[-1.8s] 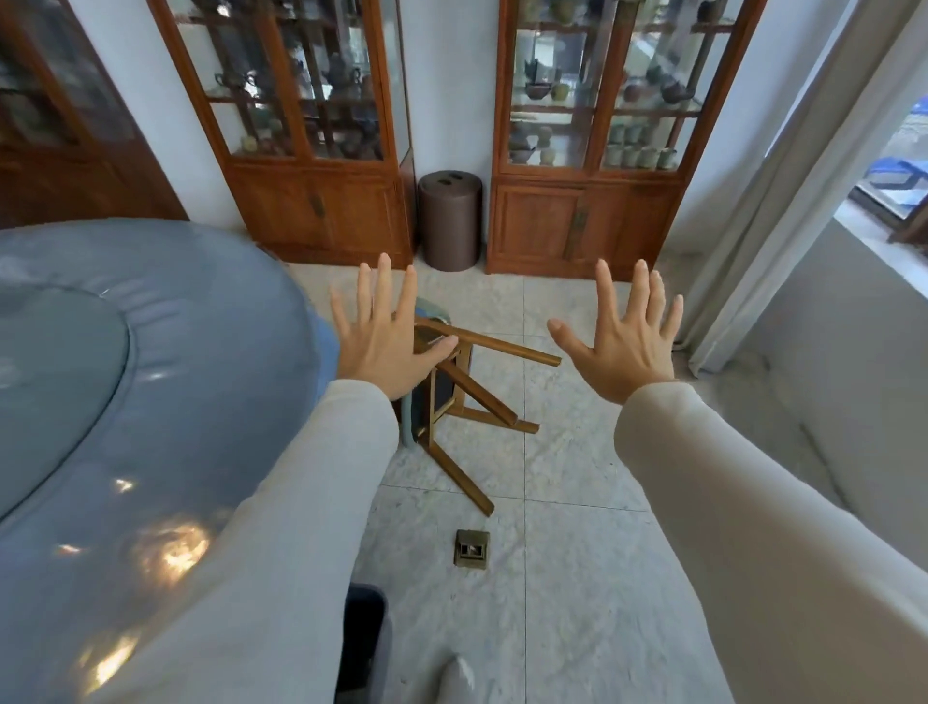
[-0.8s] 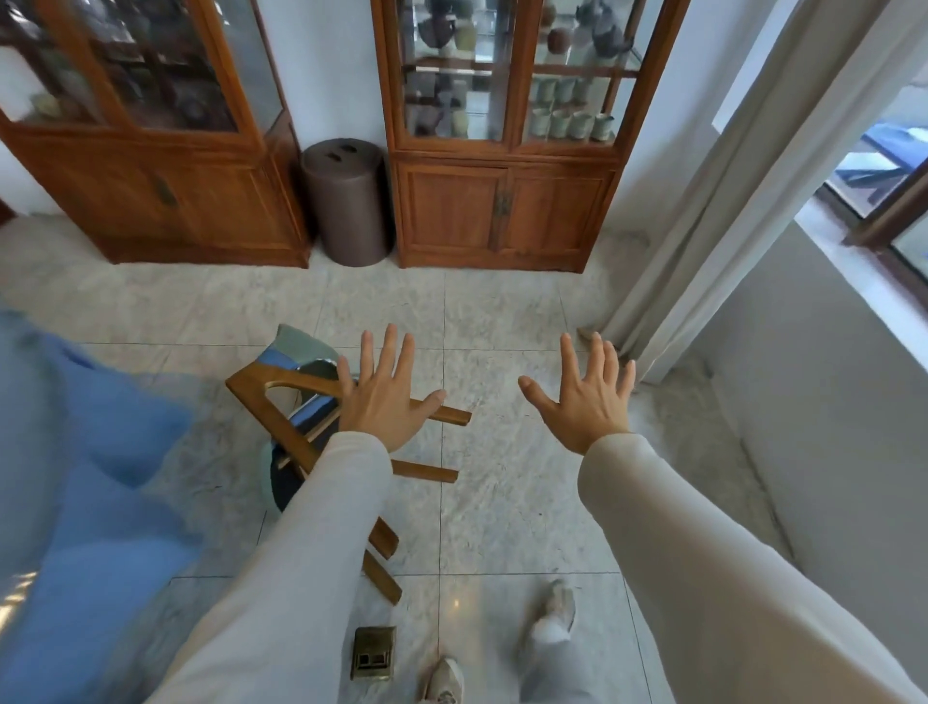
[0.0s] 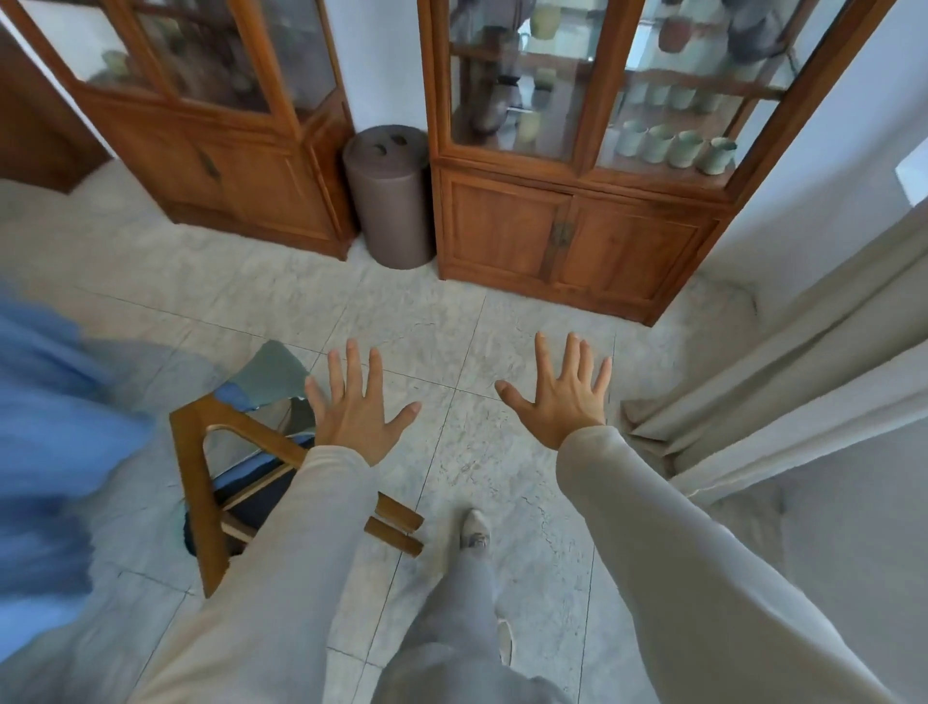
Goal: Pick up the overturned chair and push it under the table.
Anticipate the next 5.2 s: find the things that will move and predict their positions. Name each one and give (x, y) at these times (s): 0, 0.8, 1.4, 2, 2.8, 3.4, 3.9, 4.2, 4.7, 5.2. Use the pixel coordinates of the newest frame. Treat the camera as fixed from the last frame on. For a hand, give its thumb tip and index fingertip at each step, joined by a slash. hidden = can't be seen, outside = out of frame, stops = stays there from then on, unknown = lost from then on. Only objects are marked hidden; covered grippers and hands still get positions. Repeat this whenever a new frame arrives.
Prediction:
wooden armchair with green knit cover: (254, 464) (254, 464) (254, 464) (254, 464) (270, 470) (268, 464) (238, 417) (209, 382) (165, 337) (172, 376)
left hand: (417, 400)/(371, 347) (368, 230)/(317, 213) (285, 283)/(232, 298) (228, 360)/(226, 382) (234, 381)/(250, 413) (231, 371)/(244, 401) (195, 329)/(209, 360) (165, 294)/(178, 321) (114, 271)/(127, 290) (96, 363)/(117, 362)
right hand: (502, 378)/(545, 332) (413, 199)/(426, 167) (304, 209)/(287, 186) (213, 311)/(188, 300) (259, 352)/(239, 354) (281, 347)/(274, 345) (253, 303)/(248, 300) (227, 265)/(218, 263) (181, 224)/(173, 219) (177, 282)/(165, 276)

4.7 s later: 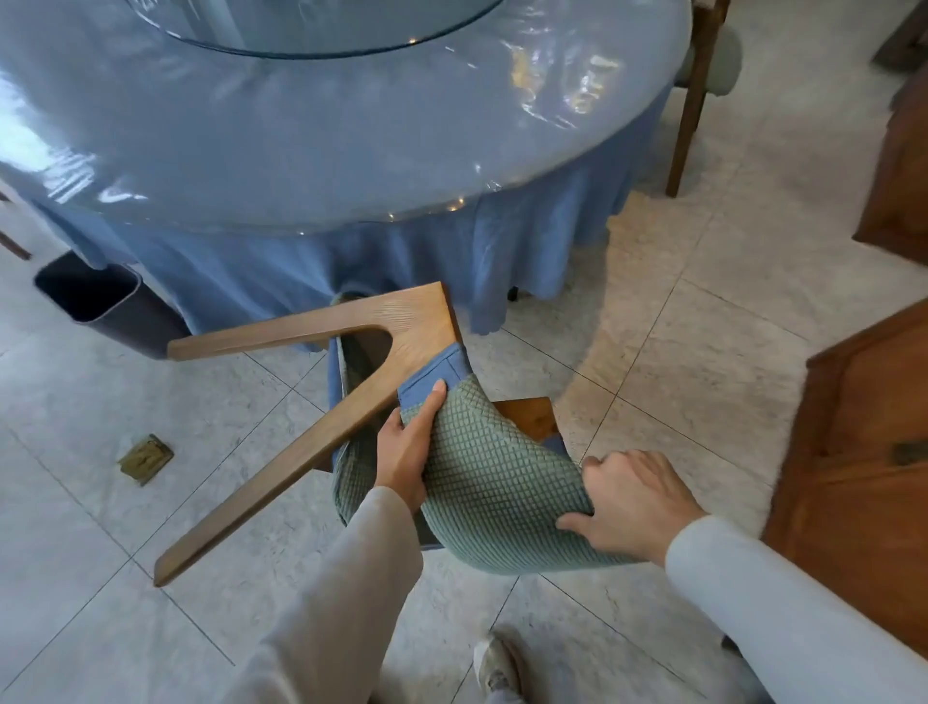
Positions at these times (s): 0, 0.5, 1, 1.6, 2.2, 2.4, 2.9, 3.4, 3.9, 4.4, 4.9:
wooden armchair with green knit cover: (420, 421) (301, 445) (212, 491) (209, 523) (174, 507) (155, 501) (90, 485) (135, 474) (207, 459) (240, 409) (271, 342)
left hand: (445, 387)/(441, 395) (206, 392)/(232, 410) (114, 509)/(68, 505) (15, 653)/outside outside outside outside outside outside (18, 452)/(3, 426) (85, 336)/(81, 324)
right hand: (552, 506)/(587, 480) (284, 541)/(328, 506) (93, 692)/(125, 665) (220, 680)/(285, 636) (180, 697)/(231, 687) (143, 681)/(197, 662) (4, 600)/(93, 576) (67, 596)/(128, 570) (152, 571)/(240, 565) (223, 477)/(297, 466) (271, 352)/(331, 347)

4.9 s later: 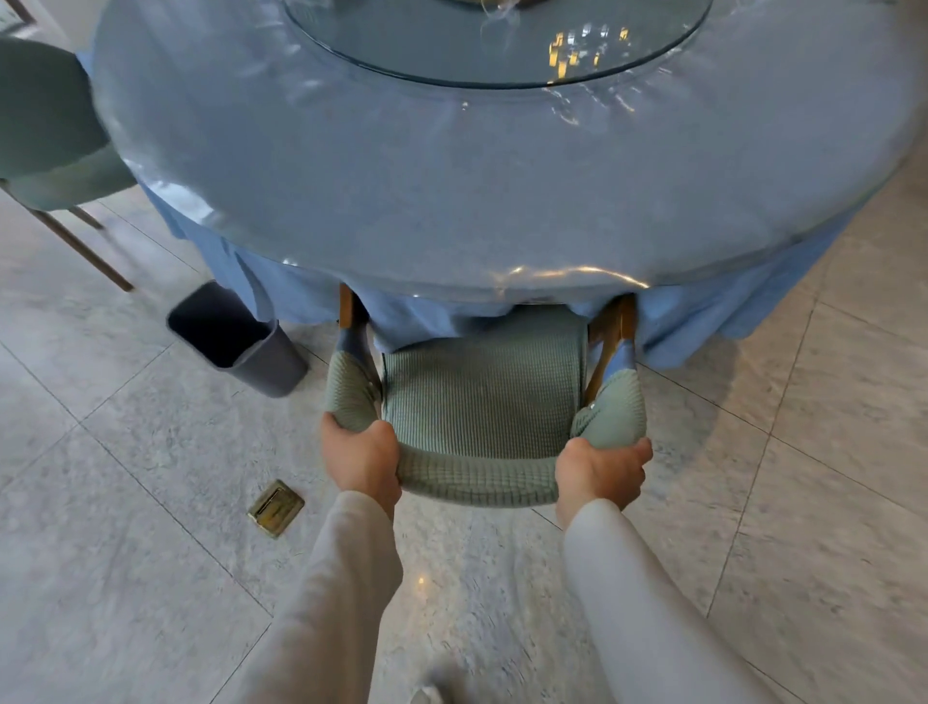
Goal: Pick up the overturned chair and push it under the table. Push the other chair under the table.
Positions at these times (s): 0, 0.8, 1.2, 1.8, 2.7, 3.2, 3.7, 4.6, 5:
wooden armchair with green knit cover: (486, 406) (487, 363) (487, 364) (484, 332) stops
left hand: (377, 434)/(363, 417) (336, 246)/(359, 269) (350, 231)/(366, 272) (424, 279)/(427, 313) unknown
right hand: (584, 448)/(647, 440) (608, 261)/(610, 300) (603, 263)/(605, 294) (606, 298)/(644, 308) unknown

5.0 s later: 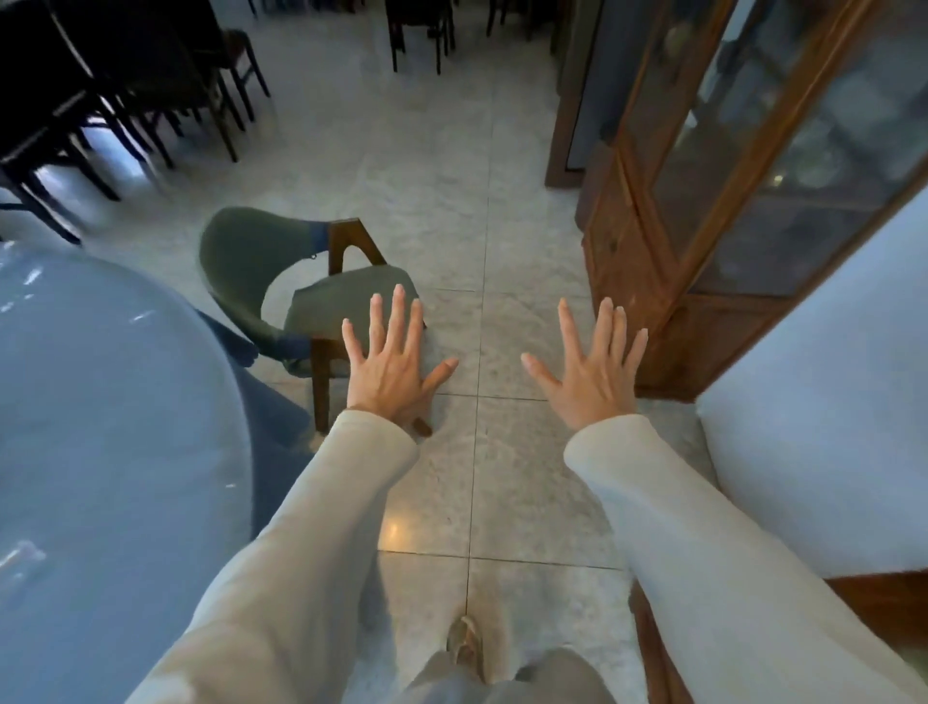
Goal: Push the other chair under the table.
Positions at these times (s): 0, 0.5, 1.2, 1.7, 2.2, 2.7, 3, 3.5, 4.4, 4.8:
left hand: (455, 356)/(416, 299) (479, 197)/(444, 161) (424, 99)/(390, 83) (342, 67)/(307, 58) (251, 83)/(214, 84) (149, 144)/(115, 161) (120, 190)/(105, 211) (253, 224)/(294, 229) (248, 226)/(274, 231) (305, 215)/(333, 219)
right hand: (532, 354)/(569, 306) (529, 185)/(552, 149) (455, 91)/(464, 67) (369, 56)/(368, 35) (262, 63)/(248, 47) (144, 122)/(108, 116) (96, 162)/(50, 171) (224, 224)/(218, 246) (205, 252)/(230, 260) (242, 233)/(250, 243)

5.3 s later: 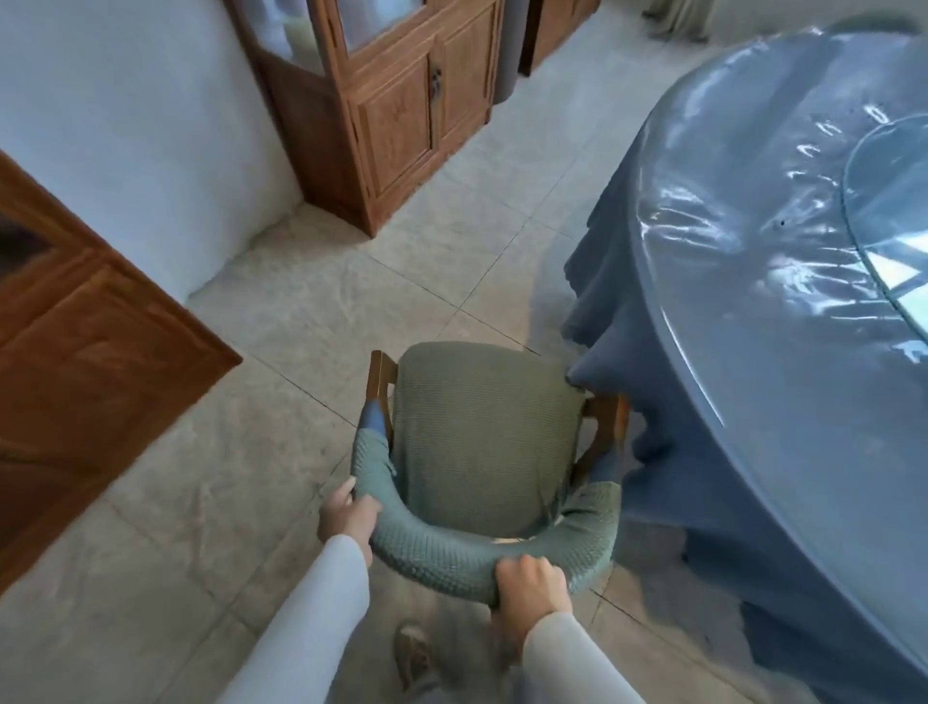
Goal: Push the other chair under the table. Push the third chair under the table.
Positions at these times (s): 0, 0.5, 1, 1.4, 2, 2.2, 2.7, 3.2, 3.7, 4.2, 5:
wooden armchair with green knit cover: (481, 457) (475, 389) (494, 322) (519, 290) (525, 279) (531, 284) (562, 288) (595, 322) (624, 343) (624, 339) (614, 324)
left hand: (375, 512)/(356, 481) (368, 424)/(343, 389) (402, 269)/(409, 244) (472, 215)/(487, 205) (455, 234)/(475, 233) (464, 236)/(482, 233) (523, 249)/(586, 219) (575, 282)/(646, 243) (610, 299)/(681, 269) (610, 300)/(679, 259) (877, 627)/outside
right hand: (513, 595)/(508, 585) (431, 485)/(435, 453) (405, 335)/(422, 320) (440, 261)/(460, 259) (455, 248)/(471, 267) (453, 276)/(470, 267) (525, 298)/(582, 255) (582, 298)/(654, 283) (625, 324)/(698, 306) (618, 307)/(697, 306) outside

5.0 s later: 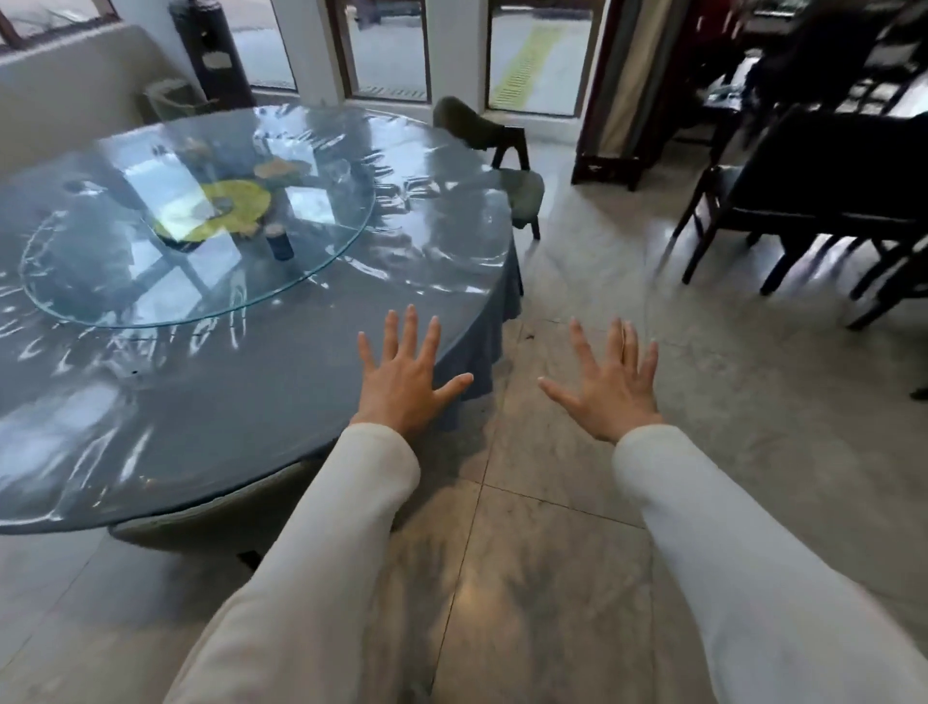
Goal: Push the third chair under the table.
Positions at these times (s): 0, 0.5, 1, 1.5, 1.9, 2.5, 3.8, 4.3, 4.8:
left hand: (469, 374)/(435, 314) (557, 277)/(533, 228) (591, 207)/(573, 170) (636, 161)/(614, 134) (637, 133)/(620, 110) (617, 82)/(601, 63) (530, 26)/(511, 18) (479, 29)/(460, 26) (460, 46)/(451, 51)
right hand: (543, 372)/(578, 316) (617, 274)/(659, 234) (636, 208)/(670, 180) (671, 160)/(692, 141) (667, 130)/(686, 115) (640, 72)/(653, 59) (547, 14)/(546, 6) (489, 13)/(479, 5) (452, 30)/(432, 27)

